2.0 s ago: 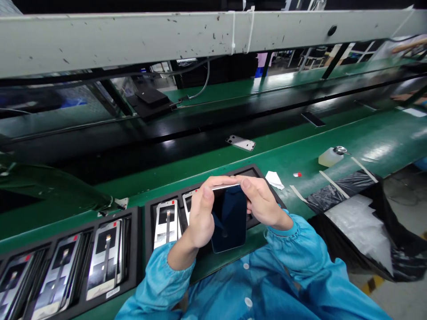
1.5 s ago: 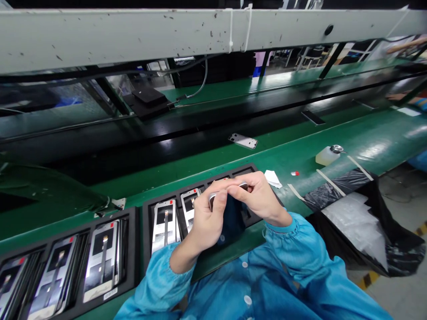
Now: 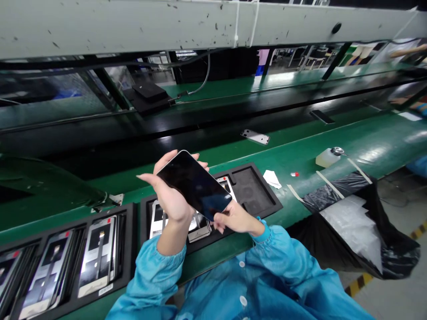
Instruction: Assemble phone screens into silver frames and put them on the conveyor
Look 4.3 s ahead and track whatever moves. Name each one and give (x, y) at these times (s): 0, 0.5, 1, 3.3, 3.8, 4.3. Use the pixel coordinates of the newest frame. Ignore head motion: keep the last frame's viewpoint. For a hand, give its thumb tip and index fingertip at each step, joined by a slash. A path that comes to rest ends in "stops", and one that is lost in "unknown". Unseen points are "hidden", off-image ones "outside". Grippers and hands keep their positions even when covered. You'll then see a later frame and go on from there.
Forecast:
assembled phone with black screen: (195, 185) (206, 180) (227, 166) (277, 127) stops
silver phone frame: (256, 136) (256, 136) (256, 136) (269, 122) (226, 129) (216, 205)
phone screen with flex cable: (225, 188) (225, 188) (225, 188) hidden (234, 184) (240, 196)
clear protective film with red tab: hidden hidden hidden hidden (219, 190) (226, 185)
left hand: (135, 165)/(177, 153) (148, 155)/(177, 151) (182, 141)/(202, 139) (268, 121)/(267, 113) (221, 99)/(228, 106) (202, 156)/(234, 146)
right hand: (210, 217)/(217, 228) (202, 227)/(215, 217) (213, 201)/(216, 185) unknown

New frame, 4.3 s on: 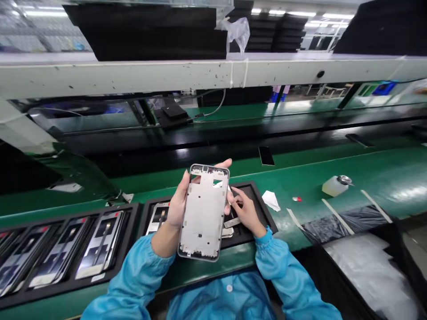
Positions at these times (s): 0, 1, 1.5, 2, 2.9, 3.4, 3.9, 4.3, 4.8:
silver phone frame: (204, 212) (220, 224) (245, 214) (235, 202) (210, 215) (186, 218) (185, 215) (175, 205) (170, 195)
phone screen with flex cable: (230, 209) (228, 178) (265, 183) (251, 169) (206, 165) (245, 187) (248, 191) (248, 193) (246, 195)
clear protective film with red tab: (222, 198) (241, 181) (260, 186) (299, 200) hidden hidden hidden hidden hidden
left hand: (191, 166)/(226, 161) (222, 204)/(242, 187) (242, 223)/(254, 193) (231, 209)/(241, 182) (202, 176)/(232, 173) (165, 182)/(215, 167) (162, 182)/(203, 165) (152, 172)/(190, 156) (134, 169)/(165, 151)
right hand: (230, 199)/(229, 188) (256, 188)/(252, 171) (267, 185)/(263, 190) (297, 188)/(300, 193) (279, 187)/(266, 191) (253, 200)/(248, 197) (264, 202)/(250, 200) (265, 204)/(253, 201) (256, 207)/(255, 197)

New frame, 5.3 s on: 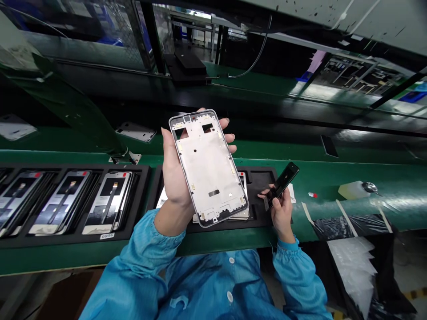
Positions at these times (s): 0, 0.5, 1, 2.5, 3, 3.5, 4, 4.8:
silver phone frame: (207, 167) (217, 165) (219, 166) (244, 177) (250, 199) (258, 204) (229, 175) (214, 166)
phone screen with flex cable: (282, 183) (287, 185) (264, 193) (246, 177) (250, 199) (258, 204) (229, 175) (214, 166)
left hand: (161, 122)/(202, 107) (176, 122)/(214, 110) (181, 121)/(215, 108) (250, 177)/(246, 142) (244, 148)/(264, 164) (265, 165)/(275, 175) (208, 118)/(229, 134) (184, 112)/(207, 119)
right hand: (273, 197)/(274, 185) (276, 213)/(275, 184) (265, 235)/(270, 192) (238, 212)/(246, 167) (279, 170)/(251, 157) (275, 166)/(258, 188) (258, 190)/(238, 203) (238, 194)/(238, 220)

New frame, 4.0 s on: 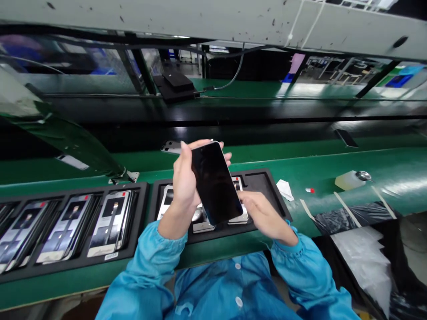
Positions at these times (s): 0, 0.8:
silver phone frame: (217, 184) (203, 177)
phone screen with flex cable: (217, 184) (203, 177)
left hand: (189, 136)/(212, 146) (168, 133)/(191, 135)
right hand: (245, 194)/(232, 209) (226, 200)/(233, 226)

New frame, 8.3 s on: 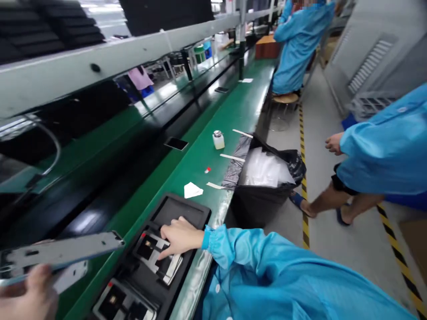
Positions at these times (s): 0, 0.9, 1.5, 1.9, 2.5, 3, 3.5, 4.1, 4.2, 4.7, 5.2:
silver phone frame: hidden (155, 285) (141, 270) (153, 257) (132, 278) (99, 315) outside outside outside outside outside
phone screen with flex cable: (159, 255) (154, 216) (120, 250) (146, 235) (117, 239) (100, 256) (102, 263) (179, 210) (181, 210) (181, 209) (143, 235)
clear protective film with red tab: (159, 255) (154, 216) (120, 247) (149, 226) (213, 176) (214, 176) hidden hidden hidden hidden hidden
right hand: (158, 261)/(167, 241) (158, 230)/(166, 223) (124, 240)/(135, 217) (148, 216)/(164, 214) (206, 170)/(214, 172) (209, 171)/(215, 171) (138, 267)/(160, 266) (183, 213)/(179, 221) (184, 212)/(180, 219) (186, 210)/(181, 214) (163, 283)/(145, 251)

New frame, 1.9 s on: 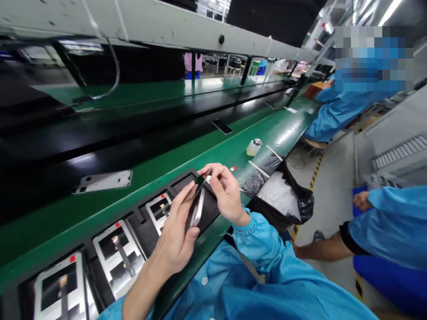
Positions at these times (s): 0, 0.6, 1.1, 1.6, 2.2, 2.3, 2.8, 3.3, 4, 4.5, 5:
silver phone frame: (197, 210) (175, 218) (157, 230) (142, 253) (123, 267) (121, 266) (83, 249) (109, 235) (98, 239) (90, 243) (81, 245)
phone screen with flex cable: (198, 188) (172, 179) (169, 183) (169, 190) (209, 185) (210, 186) (209, 186) (204, 186) (165, 229) (159, 231) (181, 204)
clear protective film with red tab: (204, 182) (235, 174) (237, 175) hidden hidden hidden hidden hidden hidden hidden hidden
left hand: (198, 225)/(198, 191) (157, 203)/(174, 184) (103, 209)/(179, 202) (91, 217)/(176, 210) (37, 241)/(143, 186) (31, 237)/(137, 189) outside/(67, 190) outside/(71, 180) outside/(53, 180) outside/(41, 182) (17, 250)/(49, 200)
right hand: (215, 173)/(213, 180) (232, 165)/(238, 171) (234, 167)/(241, 171) (195, 209)/(194, 222) (214, 189)/(201, 195) (215, 189)/(203, 194) (216, 189)/(204, 190) (206, 235)/(192, 201) (193, 275)/(161, 231) (188, 270)/(159, 230) (192, 249)/(174, 204)

